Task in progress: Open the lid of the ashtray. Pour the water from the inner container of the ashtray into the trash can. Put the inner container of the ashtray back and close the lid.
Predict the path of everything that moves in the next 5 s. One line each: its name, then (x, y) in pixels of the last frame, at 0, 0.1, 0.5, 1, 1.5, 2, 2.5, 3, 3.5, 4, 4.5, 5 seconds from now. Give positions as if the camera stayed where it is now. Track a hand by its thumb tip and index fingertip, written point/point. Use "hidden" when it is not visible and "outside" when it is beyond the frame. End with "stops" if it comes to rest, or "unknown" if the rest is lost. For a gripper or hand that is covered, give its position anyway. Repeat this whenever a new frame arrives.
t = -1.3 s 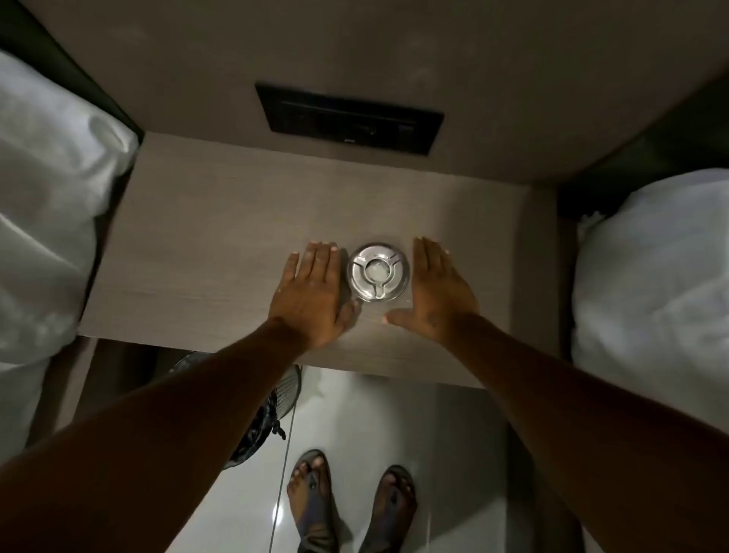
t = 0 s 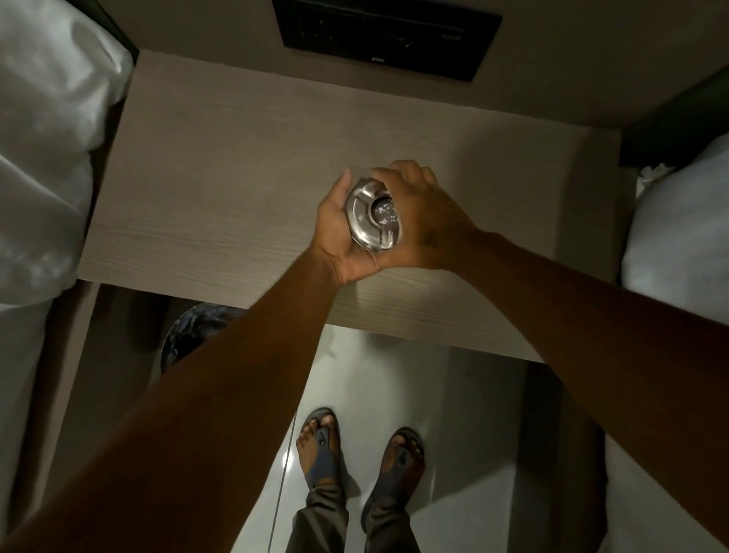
steel ashtray lid with center hole: (380, 213) (380, 216) (384, 219) (404, 225) (376, 225) stops
round steel ashtray bowl: (378, 216) (378, 219) (379, 222) (307, 224) (283, 219) (154, 343) (212, 355) (207, 346) (212, 344) (252, 334) (201, 304) (313, 232)
left hand: (360, 173)/(408, 194) (364, 177)/(413, 198) (371, 180)/(418, 202) (276, 193)/(343, 203) (244, 191)/(318, 195) (184, 325)/(137, 323) (236, 335)/(180, 338) (230, 332)/(171, 330) (233, 327)/(177, 328) (271, 320)/(223, 318) (144, 287)/(225, 266) (278, 200)/(351, 218)
right hand: (372, 260)/(378, 173) (375, 264)/(373, 176) (382, 269)/(368, 177) (395, 268)/(400, 191) (369, 276)/(404, 197) (371, 273)/(424, 212) (372, 269)/(424, 209) (373, 267)/(425, 209) (377, 265)/(426, 208) (378, 265)/(424, 207) (381, 281)/(422, 202) (358, 269)/(358, 197)

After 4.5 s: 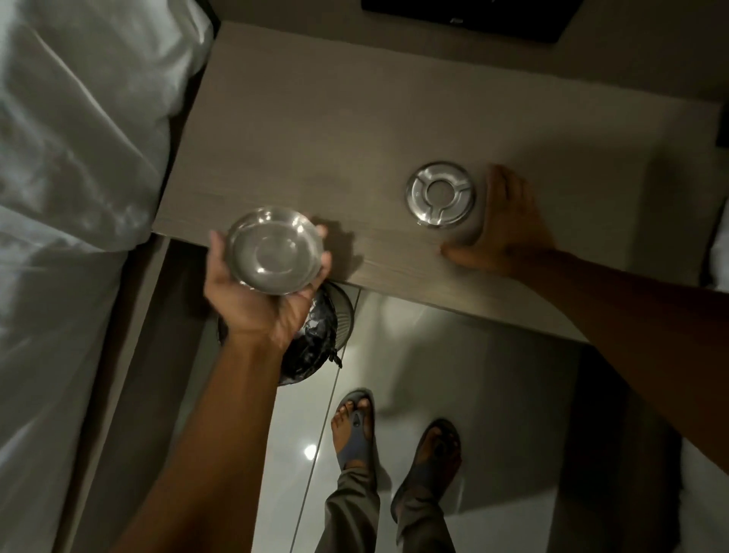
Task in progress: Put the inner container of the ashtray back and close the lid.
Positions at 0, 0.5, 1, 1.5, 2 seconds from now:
steel ashtray lid with center hole: (440, 194) (436, 198) (454, 181) (433, 169) (433, 174)
round steel ashtray bowl: (273, 251) (381, 192) (383, 197) (430, 175) (429, 179)
left hand: (225, 226)/(297, 216) (350, 157)/(420, 179) (354, 162)/(417, 182) (431, 137)/(470, 142) (420, 148)/(459, 153)
right hand: (444, 250)/(491, 172) (421, 236)/(424, 163) (440, 221)/(456, 149) (432, 208)/(429, 127) (420, 211)/(433, 135)

